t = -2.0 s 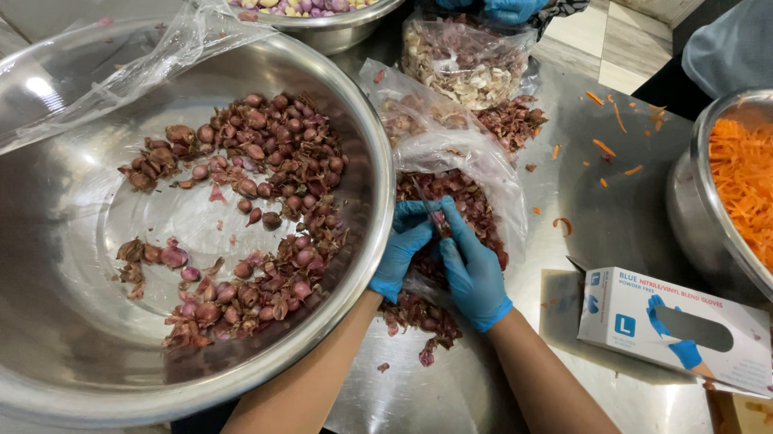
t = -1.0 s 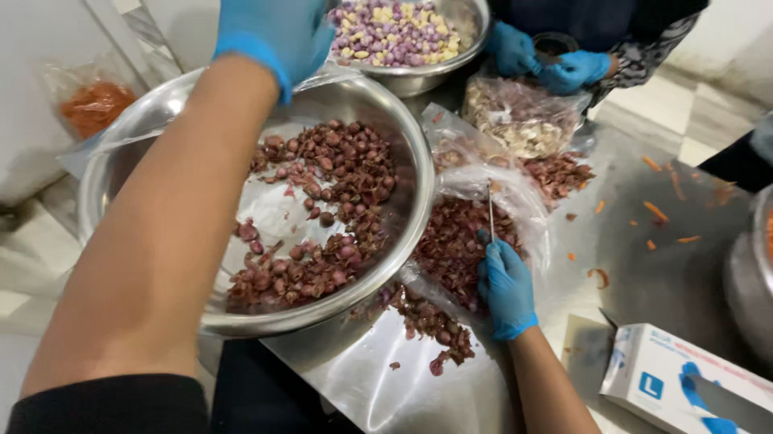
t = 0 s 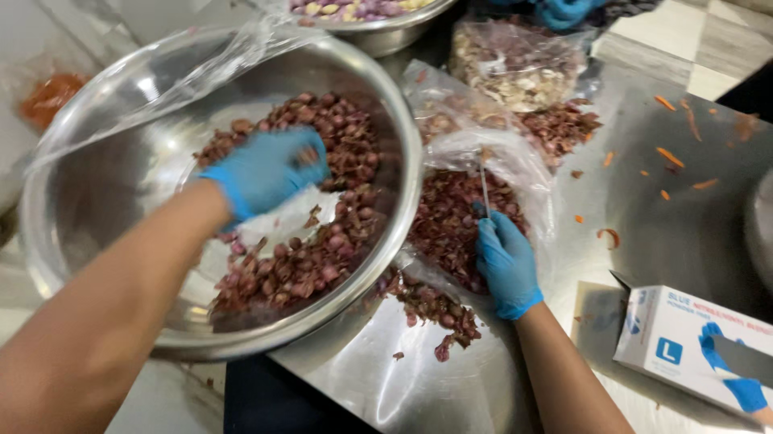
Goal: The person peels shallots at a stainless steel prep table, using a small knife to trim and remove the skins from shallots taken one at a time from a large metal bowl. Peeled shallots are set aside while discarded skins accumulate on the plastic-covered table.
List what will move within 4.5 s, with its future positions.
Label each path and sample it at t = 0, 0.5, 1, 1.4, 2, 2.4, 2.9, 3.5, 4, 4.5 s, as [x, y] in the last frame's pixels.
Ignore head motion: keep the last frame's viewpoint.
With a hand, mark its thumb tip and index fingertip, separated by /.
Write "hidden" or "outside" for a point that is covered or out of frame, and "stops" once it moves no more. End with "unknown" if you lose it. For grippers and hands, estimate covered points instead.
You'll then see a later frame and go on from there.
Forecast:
small paring knife: [486, 199] [488, 213] [477, 222] [467, 230] [494, 226] [512, 216] [511, 215] [490, 207] [494, 211] [499, 216]
small red shallot: [307, 157] [466, 278] [473, 227] [480, 237] [494, 243] [493, 244] [485, 228] [477, 216] [478, 211] [475, 208]
small reddish-brown shallot: hidden [448, 315] [450, 260] [451, 232] [465, 241] [468, 244] [460, 227] [458, 224] stops
left hand: [323, 174]/[318, 162] [462, 266]/[486, 270] [466, 228]/[472, 221] [469, 241]/[474, 226] [489, 248]/[488, 239] [492, 254]/[497, 238] [476, 226]/[486, 221] [468, 215]/[475, 213] [480, 224]/[478, 209] [474, 219]/[478, 201]
right hand: [483, 225]/[474, 211] [486, 230]/[478, 216] [491, 252]/[489, 220] [480, 256]/[496, 221] [497, 253]/[504, 232] [512, 245]/[503, 250] [518, 236]/[500, 239] [496, 237]/[480, 217] [501, 233]/[484, 219] [504, 242]/[510, 201]

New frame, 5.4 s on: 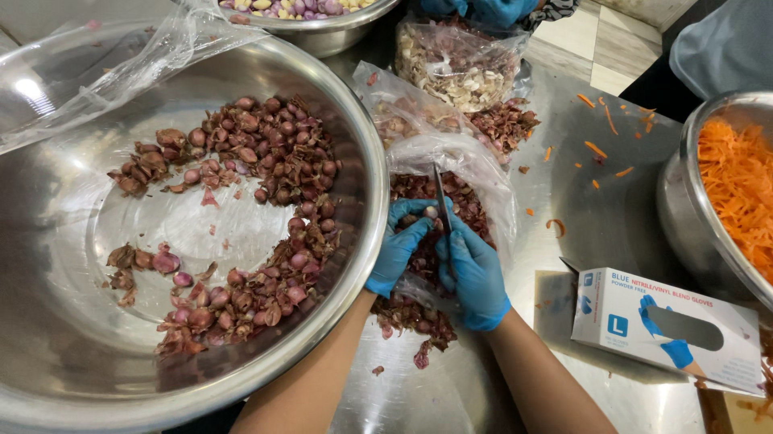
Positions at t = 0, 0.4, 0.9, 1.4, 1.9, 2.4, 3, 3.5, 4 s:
small paring knife: [443, 209] [440, 207] [447, 211] [479, 204] [442, 221] [433, 215] [450, 205] [443, 225] [447, 215]
small red shallot: [431, 212] [428, 210] [432, 206] [433, 214] [435, 219] [436, 222] [435, 218] [441, 226] [442, 236]
left hand: [430, 220]/[435, 205] [429, 216]/[427, 204] [435, 222]/[432, 201] [433, 216]/[435, 211] [437, 228]/[429, 213] [436, 233]/[430, 223] [430, 222]/[437, 213] [434, 228]/[436, 221] [445, 241]/[450, 236]
right hand: [453, 236]/[439, 211] [450, 237]/[446, 206] [455, 234]/[441, 211] [488, 217]/[471, 208] [453, 256]/[450, 212] [453, 245]/[446, 207] [459, 234]/[450, 205] [447, 247]/[444, 211] [457, 237]/[450, 236]

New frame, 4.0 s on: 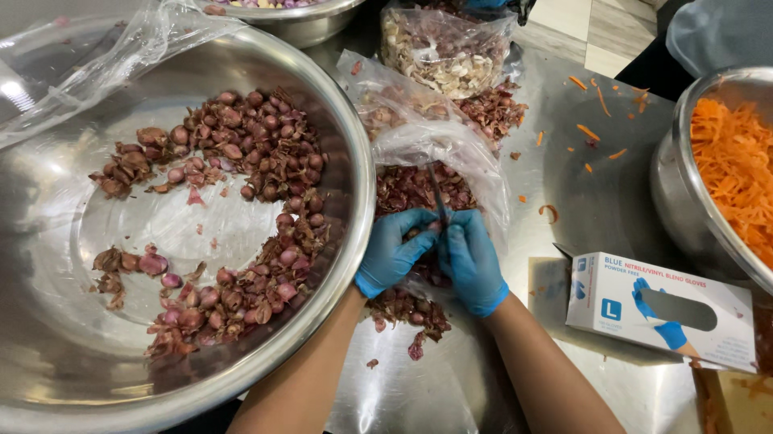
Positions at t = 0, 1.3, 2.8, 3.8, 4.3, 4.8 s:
small paring knife: [440, 205] [424, 200] [432, 207] [434, 200] [433, 201] [455, 205]
small red shallot: [435, 227] [427, 209] [424, 204] stops
left hand: [438, 232]/[443, 226] [429, 217]/[428, 203] [423, 213]/[423, 199] [424, 208]/[435, 196] [421, 207]/[422, 202] [425, 204]/[422, 203]
right hand: [451, 227]/[443, 226] [441, 234]/[435, 197] [444, 235]/[443, 196] [449, 225]/[433, 204] [445, 227]/[433, 204] [458, 225]/[457, 188]

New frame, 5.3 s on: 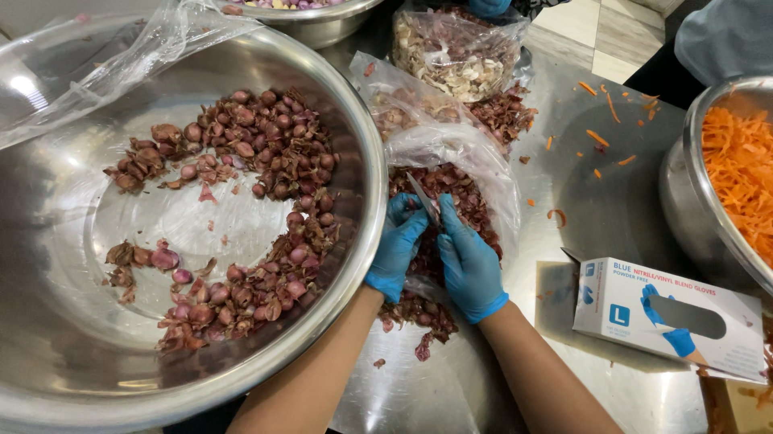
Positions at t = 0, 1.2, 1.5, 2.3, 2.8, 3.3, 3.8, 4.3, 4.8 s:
small paring knife: [428, 207] [433, 205] [445, 207] [456, 202] [418, 242] [446, 238] [471, 221] [435, 217] [433, 214]
small red shallot: [432, 210] [438, 214] [432, 213] [416, 265] [426, 250] [436, 236] [445, 218] stops
left hand: [427, 211]/[426, 207] [432, 215]/[431, 210] [433, 214]/[432, 206] [412, 202]/[426, 198] [408, 197]/[423, 194] [409, 199]/[421, 201] [441, 222]/[441, 204] [440, 221]/[442, 210] [435, 223]/[433, 211]
right hand: [445, 238]/[447, 201] [449, 237]/[450, 201] [455, 229]/[453, 197] [461, 230]/[464, 201] [411, 279]/[425, 253] [434, 243]/[440, 230] [444, 241]/[463, 205] [447, 237]/[458, 194] [449, 241]/[449, 198]

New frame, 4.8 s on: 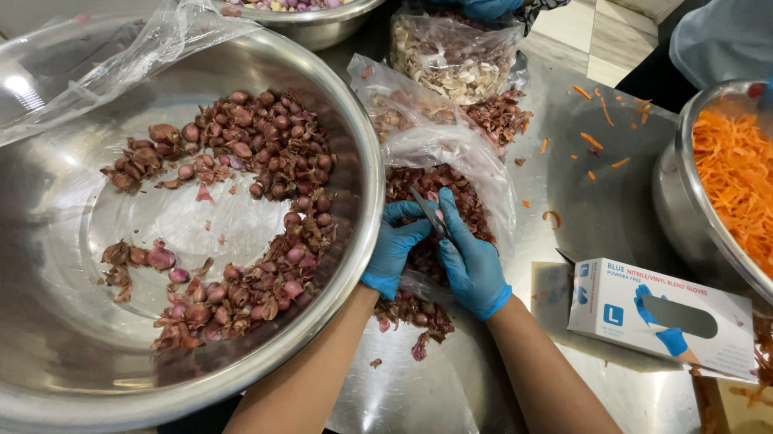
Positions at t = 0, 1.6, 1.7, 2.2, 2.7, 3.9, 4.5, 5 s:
small paring knife: [430, 215] [454, 182] [455, 186] [471, 204] [432, 241] [451, 222] [458, 199] [475, 196]
small reddish-brown shallot: hidden hidden [408, 35] [439, 228] [427, 241] [445, 242] [448, 228] [405, 217]
left hand: [432, 224]/[430, 212] outside [403, 64]/[412, 52] [438, 225]/[440, 219] [433, 249]/[419, 237] [453, 253]/[445, 239] [439, 231]/[437, 229] [415, 221]/[413, 184]
right hand: [446, 242]/[446, 199] [458, 214]/[439, 195] [458, 213]/[438, 204] [466, 225]/[451, 198] [441, 260]/[436, 218] [462, 249]/[448, 232] [453, 228]/[443, 218] [476, 224]/[474, 200]

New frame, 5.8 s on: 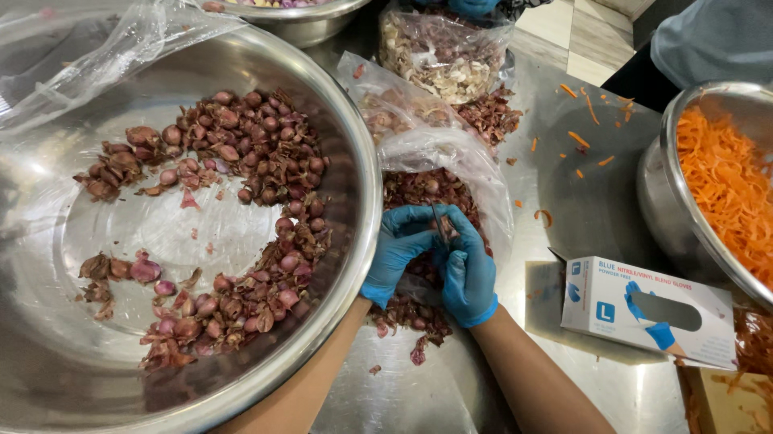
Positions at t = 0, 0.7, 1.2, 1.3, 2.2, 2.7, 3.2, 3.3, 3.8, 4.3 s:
small paring knife: [440, 230] [450, 231] [446, 214] [437, 214] [441, 201] [423, 212] [433, 208] [434, 205] [449, 210] [419, 210]
small reddish-brown shallot: [442, 227] [443, 236] [429, 214] [430, 213] [426, 217] [421, 212] [421, 214] [420, 213] [422, 208] [425, 216]
left hand: [436, 236]/[435, 216] [444, 246]/[442, 230] [424, 217]/[428, 203] [429, 222]/[428, 205] [424, 220]/[426, 201] [423, 218]/[426, 199] [423, 223]/[429, 202] [422, 223]/[427, 200] [420, 223]/[424, 202] [421, 225]/[424, 208]
right hand: [454, 252]/[454, 213] [457, 239]/[449, 225] [456, 235]/[450, 201] [446, 240]/[448, 199] [449, 230]/[442, 199] [437, 244]/[434, 204] [447, 234]/[434, 212] [448, 233]/[434, 214] [453, 233]/[455, 197] [434, 243]/[439, 203]

